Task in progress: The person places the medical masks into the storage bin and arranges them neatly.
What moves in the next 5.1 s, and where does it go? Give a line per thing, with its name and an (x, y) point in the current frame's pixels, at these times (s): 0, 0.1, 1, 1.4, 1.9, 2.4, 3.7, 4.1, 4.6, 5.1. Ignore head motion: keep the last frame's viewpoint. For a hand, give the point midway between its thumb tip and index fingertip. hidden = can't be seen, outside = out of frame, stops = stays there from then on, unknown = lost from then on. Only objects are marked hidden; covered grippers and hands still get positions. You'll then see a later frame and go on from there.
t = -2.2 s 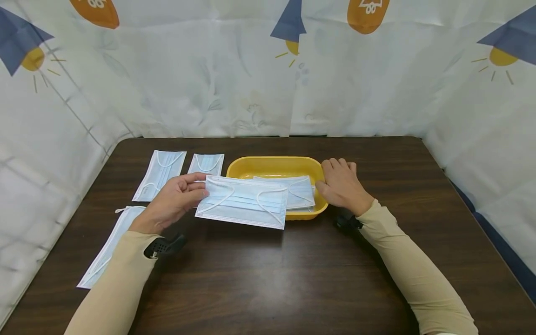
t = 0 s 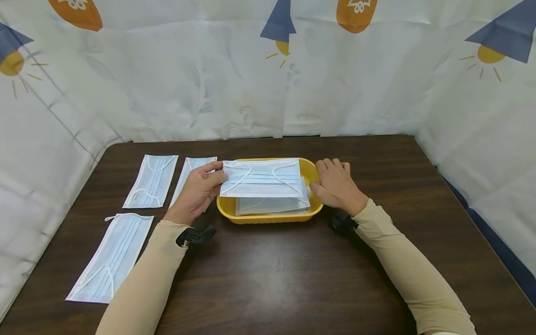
light blue medical mask: (261, 179) (262, 179) (263, 185) (263, 185) (265, 183) (270, 183) (275, 188) (275, 190) stops
left hand: (218, 169) (218, 169) (220, 172) (223, 170) (226, 168) (232, 167) (239, 174) (238, 172) (229, 163) (225, 166)

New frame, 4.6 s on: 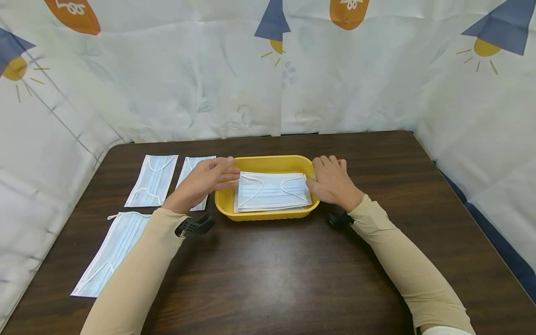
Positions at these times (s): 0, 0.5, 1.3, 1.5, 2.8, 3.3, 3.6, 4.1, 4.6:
left hand: (226, 162) (223, 164) (207, 162) (198, 160) (164, 171) (160, 178) (161, 180) (169, 189) (170, 192)

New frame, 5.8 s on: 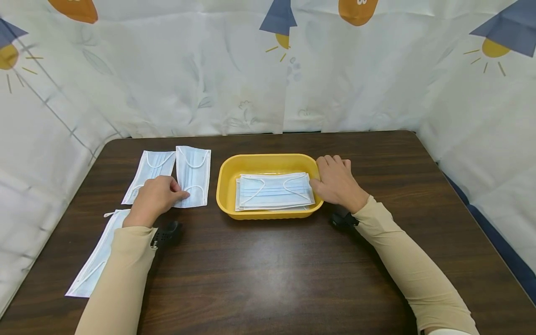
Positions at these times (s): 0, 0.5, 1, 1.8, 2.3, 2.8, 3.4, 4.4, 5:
light blue medical mask: (193, 176) (196, 179) (196, 177) (197, 176) (197, 175) (197, 174) (197, 173) (187, 165) (180, 158)
left hand: (172, 198) (167, 189) (163, 179) (167, 181) (168, 180) (168, 181) (160, 174) (144, 168) (137, 164)

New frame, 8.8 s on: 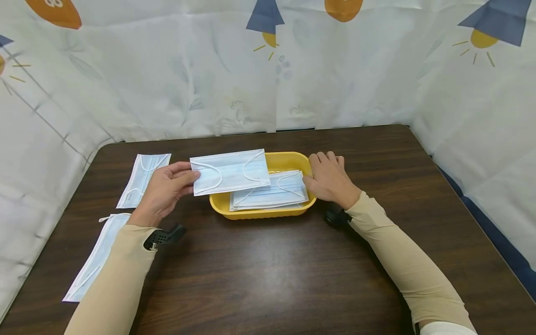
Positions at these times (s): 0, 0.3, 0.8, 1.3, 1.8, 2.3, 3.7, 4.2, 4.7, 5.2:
light blue medical mask: (230, 172) (237, 173) (246, 175) (255, 175) (266, 179) (269, 182) (267, 190) stops
left hand: (187, 170) (195, 170) (205, 168) (214, 164) (227, 167) (231, 169) (202, 163) (183, 170) (156, 177) (127, 183)

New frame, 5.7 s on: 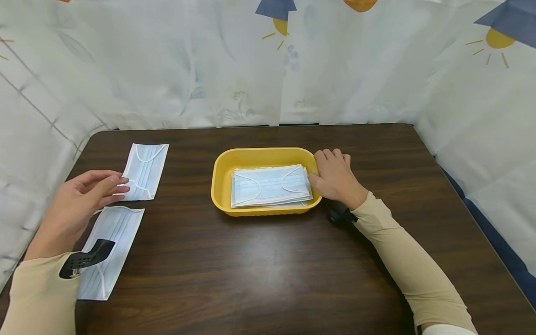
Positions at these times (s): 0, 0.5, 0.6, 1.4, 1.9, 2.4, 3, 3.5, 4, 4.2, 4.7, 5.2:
light blue medical mask: (108, 252) (108, 252) (108, 252) (108, 252) (108, 252) (106, 253) (101, 256) (99, 259) (96, 260) (99, 260) (103, 253) (125, 247)
left hand: (107, 181) (100, 196) (99, 197) (93, 209) (90, 212) (90, 217) (88, 215) (90, 216) (87, 217) (94, 218) (90, 213) (90, 211)

